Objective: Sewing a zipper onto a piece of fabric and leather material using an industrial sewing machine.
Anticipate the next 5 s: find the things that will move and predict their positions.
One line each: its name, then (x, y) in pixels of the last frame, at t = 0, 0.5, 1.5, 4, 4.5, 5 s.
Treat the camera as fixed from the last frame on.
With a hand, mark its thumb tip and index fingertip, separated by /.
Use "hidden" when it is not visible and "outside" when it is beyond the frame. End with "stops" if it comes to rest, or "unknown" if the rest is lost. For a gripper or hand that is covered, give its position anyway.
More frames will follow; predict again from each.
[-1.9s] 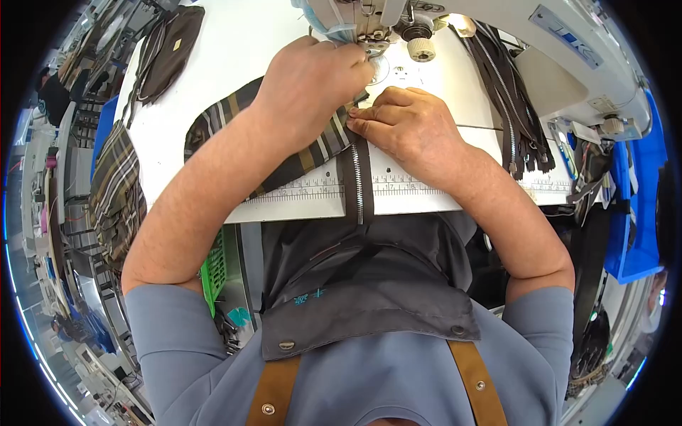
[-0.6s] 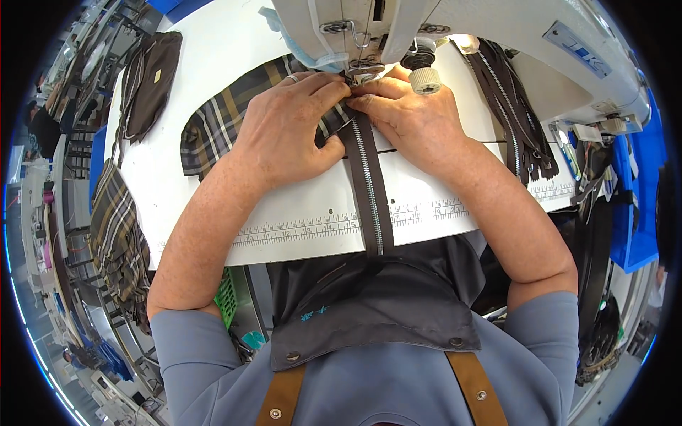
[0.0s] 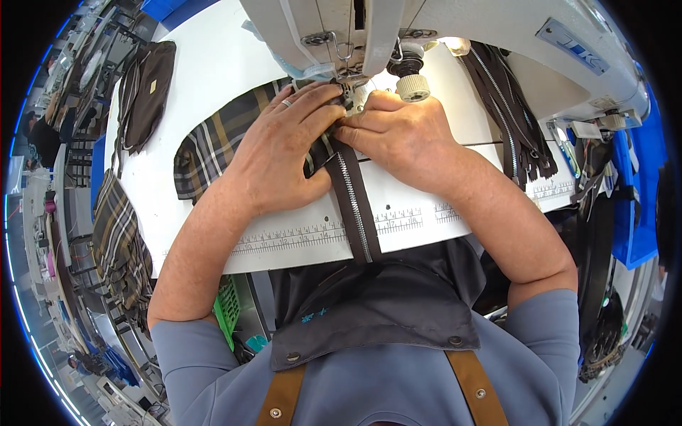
plaid fabric panel: (232, 130) (216, 124) (235, 113) (239, 105) stops
left hand: (321, 161)/(340, 104) (307, 134)/(333, 93) (312, 135)/(340, 99) (320, 133)/(348, 105) stops
right hand: (360, 146)/(349, 134) (369, 129)/(356, 114) (370, 131)/(368, 120) unknown

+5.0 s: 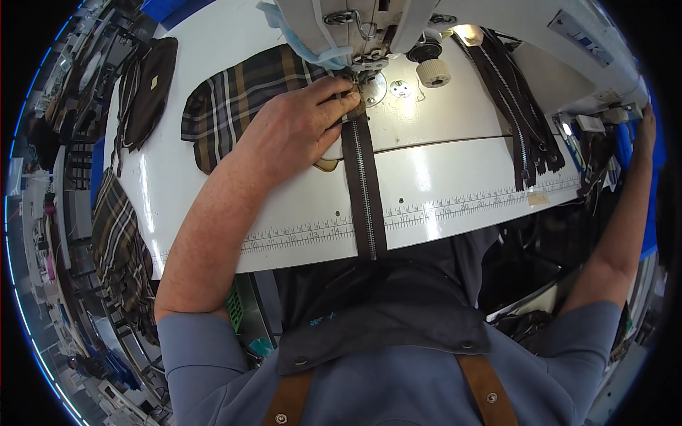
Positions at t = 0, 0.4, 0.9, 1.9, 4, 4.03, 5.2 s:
left hand: (329, 126)/(356, 97) (330, 125)/(356, 97) (328, 108)/(348, 86) (333, 124)/(357, 99) stops

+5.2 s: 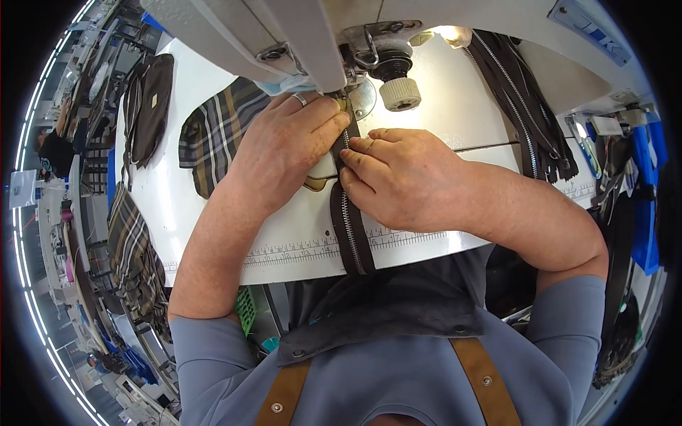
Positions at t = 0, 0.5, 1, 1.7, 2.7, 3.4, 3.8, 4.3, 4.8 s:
plaid fabric panel: (229, 122) (228, 125) (232, 130) (227, 133) (242, 122) (252, 114) (253, 127) (269, 139) (278, 129)
brown zipper with metal teeth: (344, 195) (342, 191) (339, 190) (337, 189) (338, 192) (341, 190) (353, 183) (358, 184) (346, 201)
left hand: (322, 139)/(343, 114) (320, 123)/(336, 105) (327, 129)/(337, 112) (325, 118)/(334, 108) (306, 141)/(335, 115) (316, 133)/(339, 110) (311, 155)/(336, 116) (244, 222)/(260, 197) (284, 186)/(311, 146)
right hand: (370, 188)/(370, 176) (366, 175)/(356, 158) (361, 172)/(358, 157) (361, 173)/(358, 159) (362, 177)/(356, 162) (361, 166)/(356, 152) (386, 142)/(375, 128) (395, 173)/(386, 143) (371, 230)/(357, 189)

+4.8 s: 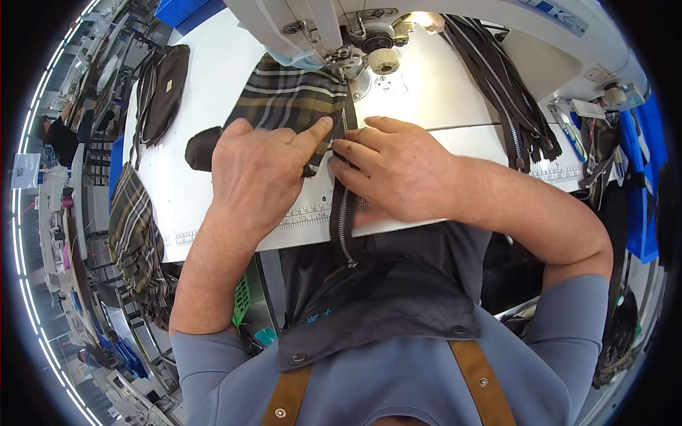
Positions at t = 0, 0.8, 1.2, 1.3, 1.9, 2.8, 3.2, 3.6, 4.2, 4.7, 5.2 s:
plaid fabric panel: (286, 106) (297, 110) (300, 112) (299, 111) (291, 98) (283, 89) (294, 107) (298, 116) (305, 156) (312, 141) (308, 149)
brown zipper with metal teeth: (343, 176) (342, 179) (345, 175) (346, 172) (343, 161) (343, 155) (349, 153) (357, 159) stops
left hand: (287, 158)/(313, 123) (315, 165)/(342, 135) (324, 163)/(347, 137) (326, 160)/(346, 134) (323, 139)/(344, 116) (329, 130)/(339, 109) (339, 154)/(343, 139) (338, 165)/(349, 151) (331, 109)/(347, 94) (320, 112)/(329, 99) (321, 111)/(347, 94)
right hand: (366, 204)/(353, 164) (360, 192)/(357, 170) (363, 198)/(359, 177) (364, 194)/(360, 174) (364, 172)/(360, 152) (365, 162)/(359, 143) (373, 191)/(365, 173) (378, 157)/(375, 144) (378, 162)/(391, 156) (383, 160)/(394, 154) (374, 161)/(391, 151)

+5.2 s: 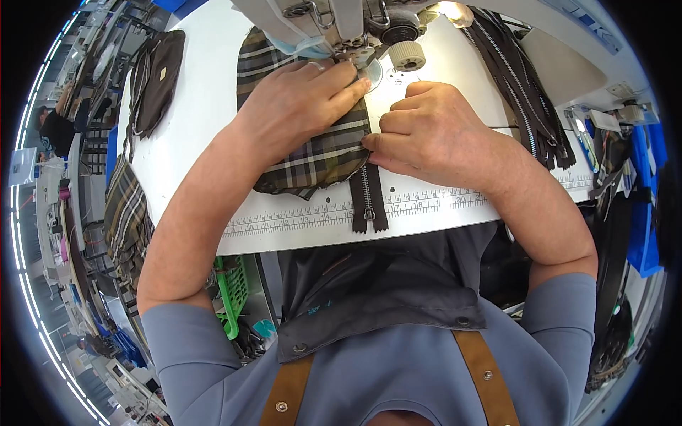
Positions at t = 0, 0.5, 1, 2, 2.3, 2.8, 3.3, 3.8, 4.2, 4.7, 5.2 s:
plaid fabric panel: (311, 144) (312, 137) (302, 117) (283, 92) (303, 118) (300, 108) (299, 96) (293, 70) (299, 90) (300, 101) (291, 84)
brown zipper with metal teeth: (365, 158) (365, 157) (368, 167) (366, 155) (366, 155) (366, 153) (364, 155) (351, 190) (360, 149) (366, 160) (360, 143)
left hand: (326, 102)/(355, 85) (314, 113)/(331, 111) (211, 172)/(208, 162) (346, 123)/(344, 119) (292, 262)/(285, 255) (315, 218)/(309, 194) (320, 155)/(348, 136) (324, 113)/(331, 94) (336, 149)/(354, 128) (353, 162)/(365, 135) (351, 138)/(362, 112)
right hand: (383, 159)/(401, 150) (383, 161)/(401, 149) (388, 194)/(399, 172) (386, 116)/(390, 112) (384, 126)/(384, 114) (364, 136)/(367, 124) (400, 227)/(370, 196) (371, 177)/(350, 165) (383, 198)/(379, 180) (386, 211)/(385, 197) (380, 184)/(382, 174)

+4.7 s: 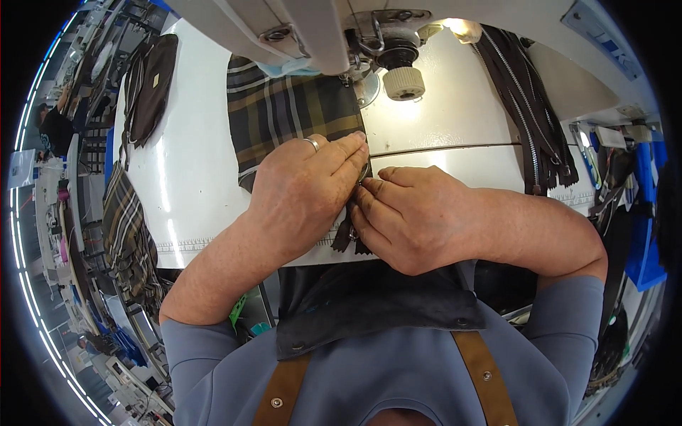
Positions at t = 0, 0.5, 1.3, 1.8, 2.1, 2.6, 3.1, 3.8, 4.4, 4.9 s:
plaid fabric panel: (293, 115) (284, 96) (259, 76) (265, 83) (254, 81) (239, 68) (243, 79) (239, 94) (236, 93) (237, 103)
brown zipper with metal teeth: (361, 176) (355, 158) (346, 128) (346, 133) (343, 126) (342, 120) (346, 121) (353, 111) (347, 117) (350, 110)
left hand: (348, 178)/(360, 151) (346, 153)/(358, 126) (329, 123)/(339, 105) (334, 127)/(344, 115) (333, 115)/(342, 104) (321, 111)/(331, 96) (317, 121)/(339, 102) (330, 112)/(335, 104) (329, 117)/(338, 107) (338, 111)/(346, 101)
right hand: (380, 229)/(379, 216) (375, 202)/(377, 192) (369, 170)/(374, 164) (370, 173)/(377, 167) (369, 156)/(376, 152) (376, 151)/(381, 149) (374, 154)/(381, 151) (369, 140)/(375, 136) stops

